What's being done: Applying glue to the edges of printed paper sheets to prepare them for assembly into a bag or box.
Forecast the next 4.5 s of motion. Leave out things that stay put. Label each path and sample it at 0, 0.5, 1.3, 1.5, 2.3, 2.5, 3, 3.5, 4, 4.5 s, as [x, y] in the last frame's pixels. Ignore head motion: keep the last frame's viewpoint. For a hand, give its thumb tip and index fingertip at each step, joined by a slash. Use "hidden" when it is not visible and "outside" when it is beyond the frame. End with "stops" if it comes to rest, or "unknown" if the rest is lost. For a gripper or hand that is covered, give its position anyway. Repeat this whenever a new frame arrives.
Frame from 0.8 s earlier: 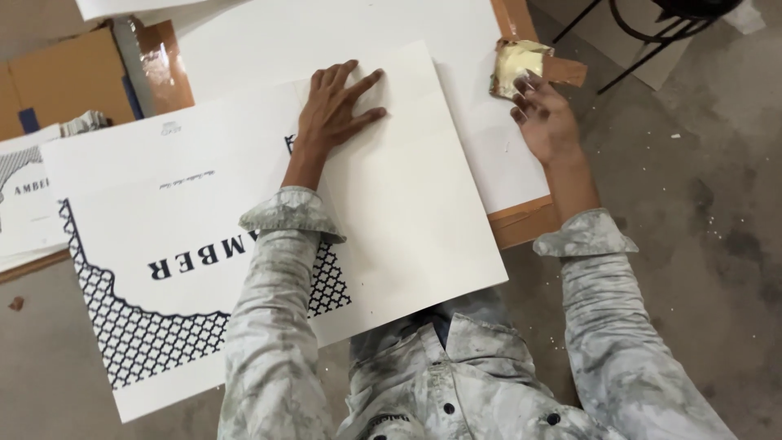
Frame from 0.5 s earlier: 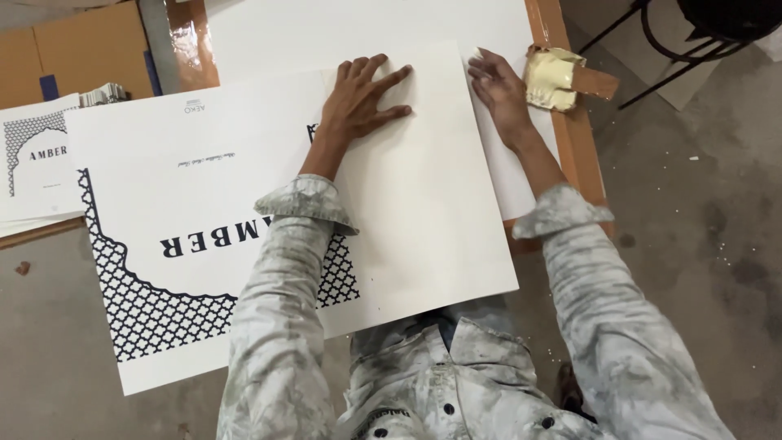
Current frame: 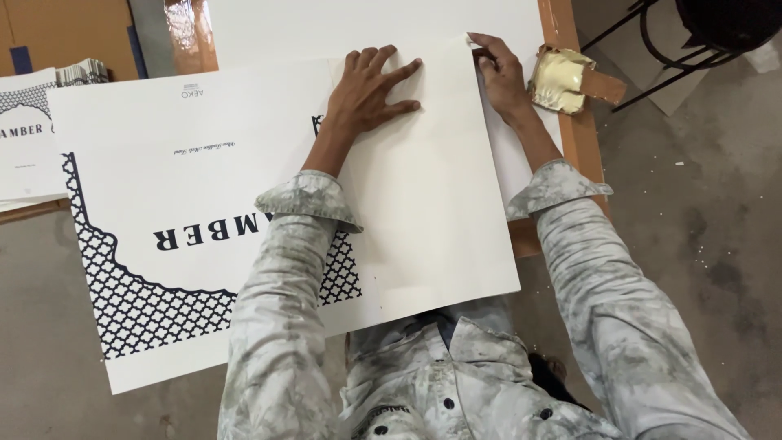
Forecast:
right hand: [480, 59]/[470, 36] [500, 93]/[483, 69] [517, 197]/[502, 173] [527, 225]/[509, 201] [546, 300]/[525, 274] [544, 297]/[526, 272] [548, 253]/[543, 229] [482, 58]/[462, 22] [525, 203]/[494, 176] [561, 299]/[525, 275]

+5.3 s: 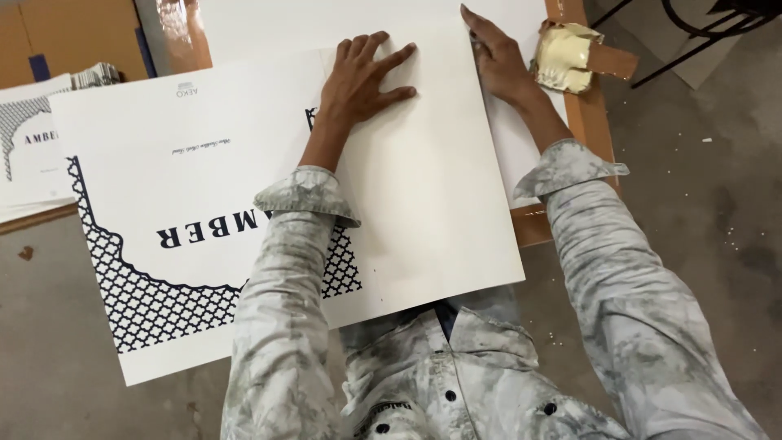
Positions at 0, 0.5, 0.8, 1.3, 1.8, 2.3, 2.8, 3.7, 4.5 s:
right hand: [478, 45]/[463, 8] [495, 81]/[470, 48] [498, 131]/[482, 101] [539, 191]/[521, 172] [558, 94]/[563, 74] [558, 87]/[563, 67] [476, 39]/[461, 17] [552, 269]/[525, 242] [476, 102]/[473, 69]

